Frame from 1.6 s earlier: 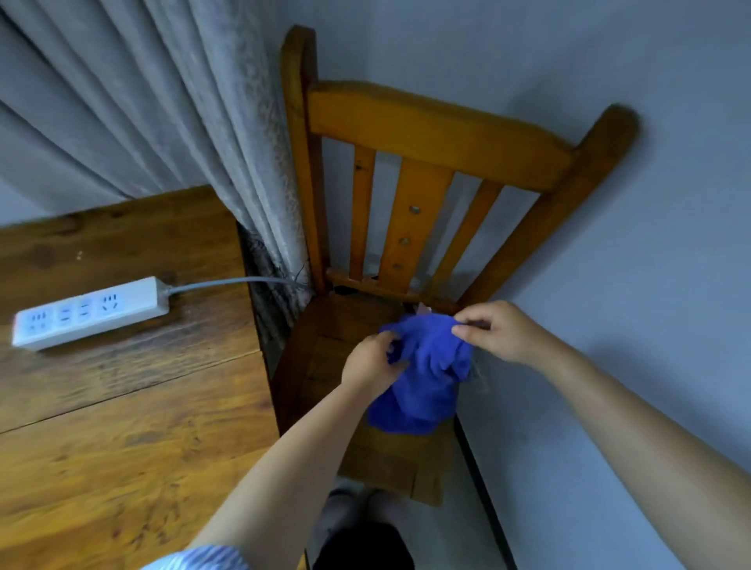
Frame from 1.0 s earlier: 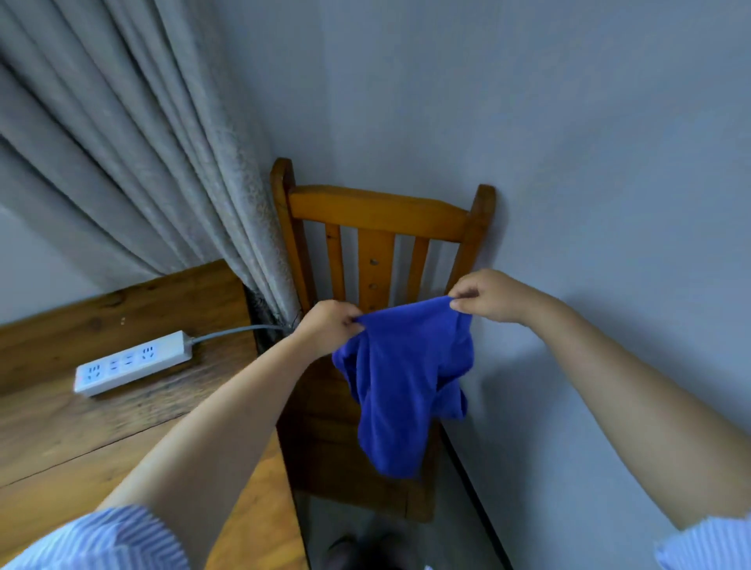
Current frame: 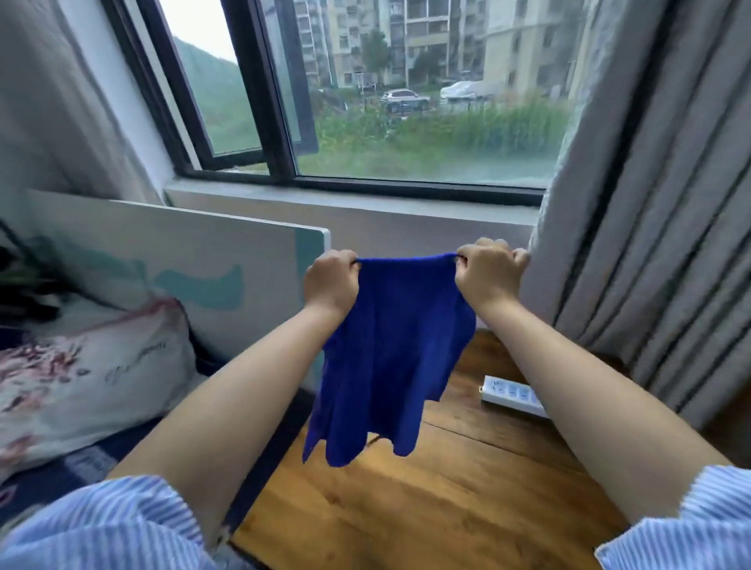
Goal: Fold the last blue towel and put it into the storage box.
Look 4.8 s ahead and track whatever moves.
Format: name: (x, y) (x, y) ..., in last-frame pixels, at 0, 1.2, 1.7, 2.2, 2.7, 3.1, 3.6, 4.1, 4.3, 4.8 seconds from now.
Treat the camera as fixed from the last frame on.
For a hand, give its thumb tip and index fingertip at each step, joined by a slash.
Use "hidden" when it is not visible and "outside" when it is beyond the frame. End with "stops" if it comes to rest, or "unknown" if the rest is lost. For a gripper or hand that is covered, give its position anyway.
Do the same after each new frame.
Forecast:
blue towel: (391, 349) (377, 458) (376, 448) (353, 446) (351, 444) (358, 426) (382, 257) (397, 338) (384, 391) (366, 472)
left hand: (352, 255)/(353, 259) (327, 485)/(317, 476) (321, 464)/(318, 458) (285, 491)/(278, 497) (282, 475)/(283, 486) (298, 396)/(300, 401) (299, 223)/(303, 221) (331, 341)/(327, 339) (310, 396)/(306, 393) (263, 502)/(259, 496)
right hand: (467, 248)/(461, 252) (436, 515)/(452, 520) (431, 483)/(430, 493) (391, 465)/(382, 463) (405, 453)/(401, 456) (439, 402)/(430, 400) (478, 213)/(467, 205) (460, 341)/(462, 355) (455, 419)/(458, 436) outside

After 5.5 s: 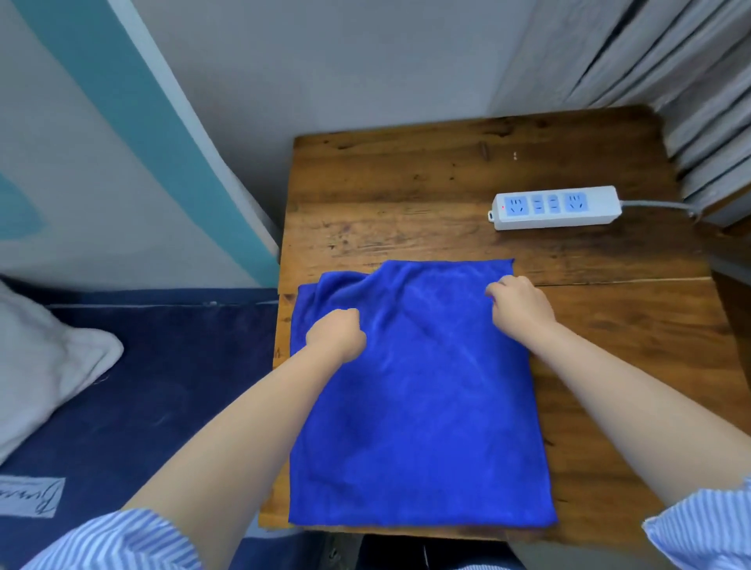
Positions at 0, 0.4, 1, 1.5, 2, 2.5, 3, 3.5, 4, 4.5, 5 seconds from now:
blue towel: (418, 394) (425, 380) (421, 393) (411, 392) (409, 391) (405, 397) (391, 372) (339, 319) (360, 479) (364, 213) (386, 382)
left hand: (343, 329)/(349, 336) (388, 269)/(393, 254) (334, 312)/(328, 315) (293, 288)/(291, 295) (310, 293)/(304, 293) (284, 294)/(283, 299) (252, 250)/(262, 247) outside/(46, 163) outside/(69, 205) (98, 141)/(142, 130) (251, 441)/(261, 436)
right hand: (502, 297)/(493, 289) (503, 280)/(489, 246) (508, 307)/(488, 305) (484, 282)/(483, 285) (486, 289)/(484, 292) (467, 291)/(475, 293) (531, 268)/(546, 262) outside/(717, 182) outside/(746, 182) (669, 88)/(636, 74) (552, 459)/(546, 475)

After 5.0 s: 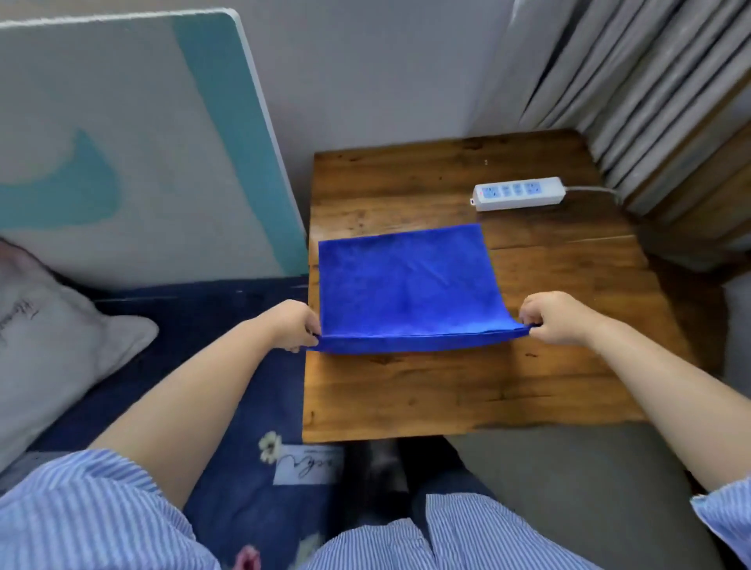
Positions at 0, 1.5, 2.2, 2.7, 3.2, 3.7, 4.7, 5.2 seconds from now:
blue towel: (411, 290) (412, 311) (412, 308) (412, 308) (412, 308) (412, 308) (422, 306) (415, 323)
left hand: (312, 338)/(316, 340) (323, 270)/(320, 277) (386, 298)/(379, 296) (356, 296)/(336, 280) (383, 328)/(361, 311) (456, 269)/(452, 253) (391, 257)/(387, 264) (329, 311)/(347, 307)
right hand: (532, 332)/(529, 336) (484, 251)/(483, 262) (403, 294)/(407, 292) (476, 285)/(492, 266) (466, 331)/(475, 314) (486, 333)/(509, 312) (441, 324)/(434, 322) (402, 369)/(390, 359)

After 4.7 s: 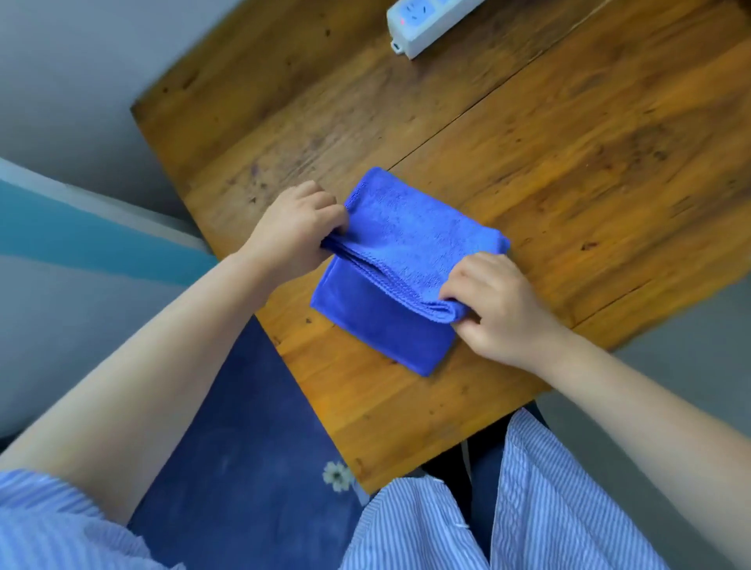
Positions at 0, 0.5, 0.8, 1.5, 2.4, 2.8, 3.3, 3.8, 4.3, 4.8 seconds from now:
blue towel: (411, 261) (409, 279) (397, 285) (400, 284) outside outside outside outside outside outside
left hand: (329, 234)/(330, 241) (299, 334)/(317, 319) (325, 293)/(332, 284) (333, 297)/(297, 281) outside outside outside outside outside outside
right hand: (459, 303)/(445, 300) (432, 367)/(410, 360) (453, 295)/(447, 262) (388, 234)/(393, 208) outside outside outside outside outside outside

